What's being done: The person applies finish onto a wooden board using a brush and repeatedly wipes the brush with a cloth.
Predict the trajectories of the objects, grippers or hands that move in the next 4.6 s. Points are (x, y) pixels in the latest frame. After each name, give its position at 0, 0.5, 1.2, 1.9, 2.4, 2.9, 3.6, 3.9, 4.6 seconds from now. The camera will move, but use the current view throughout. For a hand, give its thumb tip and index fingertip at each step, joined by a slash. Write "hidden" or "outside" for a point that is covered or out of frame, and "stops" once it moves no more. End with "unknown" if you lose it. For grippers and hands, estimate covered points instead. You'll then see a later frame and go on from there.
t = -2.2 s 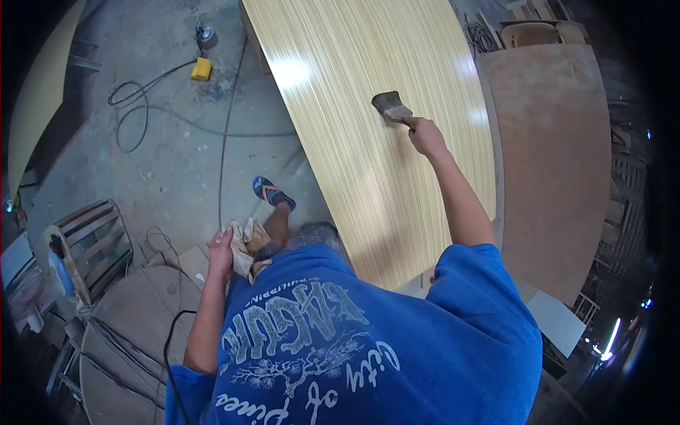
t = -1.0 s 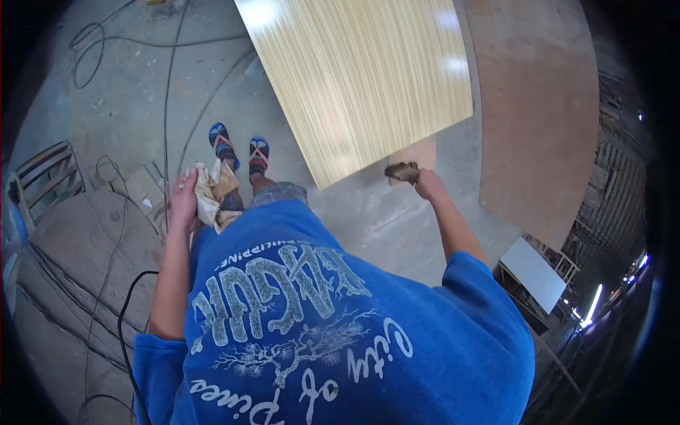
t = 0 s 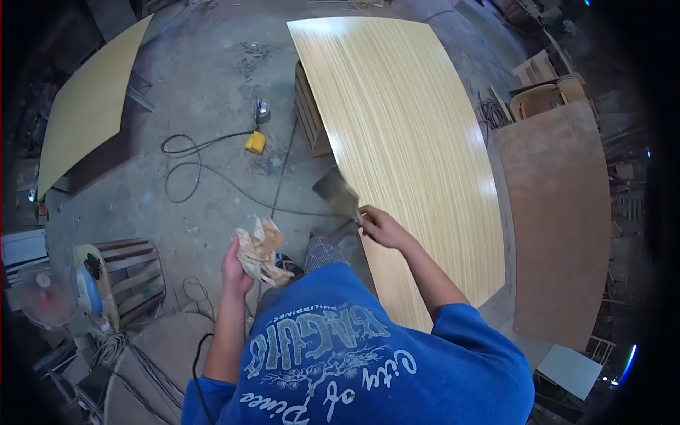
wide paintbrush: (342, 198) (344, 28) (341, 31) (388, 128) (419, 219) (435, 303) (442, 354) (419, 361) (439, 327)
crumpled stained cloth: (261, 254) (248, 184) (259, 178) (273, 283) (312, 321) (338, 375) (346, 381) (364, 377) (364, 373)
left hand: (234, 237)/(252, 232) (227, 170)/(238, 171) (237, 166)/(247, 169) (252, 266)/(263, 264) (293, 306)/(300, 303) (323, 364)/(330, 360) (335, 370)/(339, 364) (351, 365)/(365, 361) (358, 364)/(361, 359)
right hand: (363, 224)/(358, 215) (354, 37)/(351, 31) (350, 36)/(346, 34) (400, 139)/(395, 132) (429, 231)/(425, 223) (443, 314)/(439, 306) (452, 359)/(449, 354) (431, 373)/(429, 364) (445, 340)/(444, 331)

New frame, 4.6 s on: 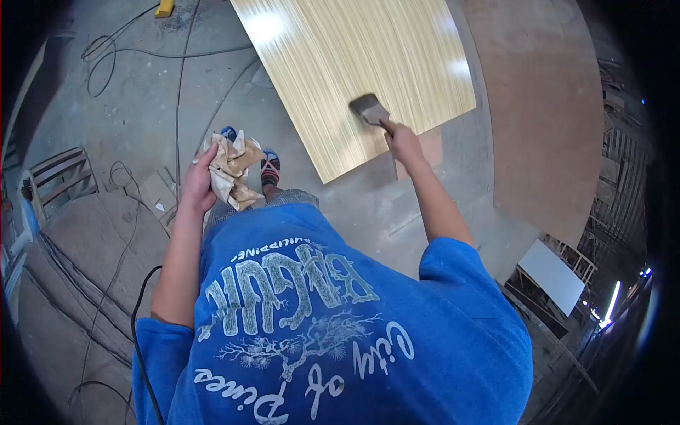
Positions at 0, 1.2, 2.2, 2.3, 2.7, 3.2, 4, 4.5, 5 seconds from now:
wide paintbrush: (373, 113) (344, 170) (375, 172) (370, 160) (330, 67) outside hidden hidden hidden
crumpled stained cloth: (234, 169) (263, 179) (205, 177) (193, 173) (143, 128) (101, 68) outside (108, 1) (97, 32)
left hand: (214, 145)/(227, 144) (253, 155)/(265, 156) (197, 153)/(201, 151) (185, 147)/(188, 146) (137, 108)/(142, 109) (99, 56)/(104, 59) outside/(109, 3) outside/(104, 8) (97, 26)/(100, 30)
right hand: (388, 134)/(384, 122) (372, 200)/(365, 183) (371, 166)/(378, 169) (365, 153)/(376, 156) (326, 56)/(340, 61) outside unknown

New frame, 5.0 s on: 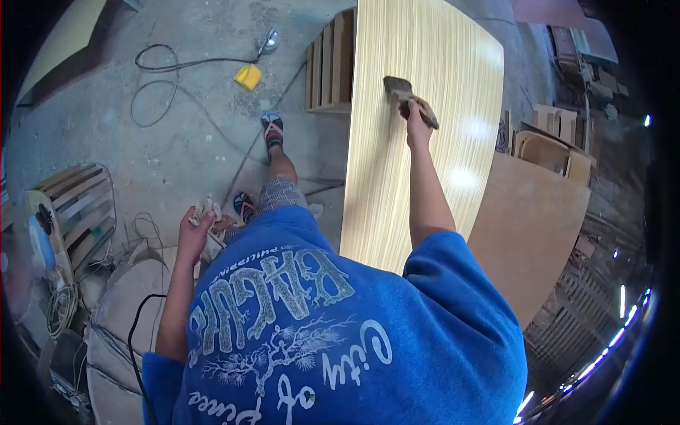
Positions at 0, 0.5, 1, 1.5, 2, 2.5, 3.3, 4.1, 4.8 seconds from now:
wide paintbrush: (406, 97) (384, 250) (364, 325) (354, 353) (360, 303) (381, 177) outside (384, 131) (359, 303)
crumpled stained cloth: (212, 224) (238, 291) (285, 330) (292, 340) (259, 307) (216, 254) (219, 153) (202, 227) (257, 313)
left hand: (212, 212)/(210, 208) (241, 279)/(239, 275) (293, 323)/(291, 317) (301, 332)/(297, 326) (263, 297)/(261, 290) (215, 243)/(215, 239) (218, 131)/(202, 142) (202, 216)/(196, 209) (264, 305)/(261, 298)
right hand: (411, 99)/(410, 97) (388, 257)/(389, 251) (365, 331)/(366, 327) (355, 353)/(355, 351) (360, 300)/(362, 300) (386, 167)/(391, 171) outside (390, 136)/(392, 131) (362, 309)/(363, 304)

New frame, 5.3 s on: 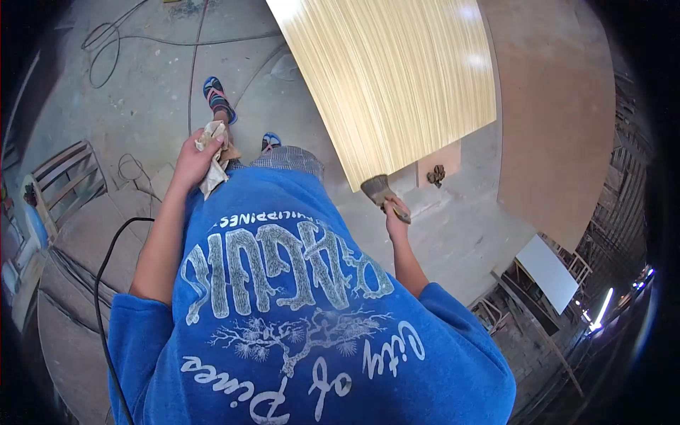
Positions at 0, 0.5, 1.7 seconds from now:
wide paintbrush: (382, 195) (356, 173) hidden
crumpled stained cloth: (216, 157) (193, 148) (85, 17)
left hand: (221, 136)/(221, 134) (193, 128)/(195, 127) unknown
right hand: (386, 202)/(385, 198) (352, 164)/(362, 169) unknown

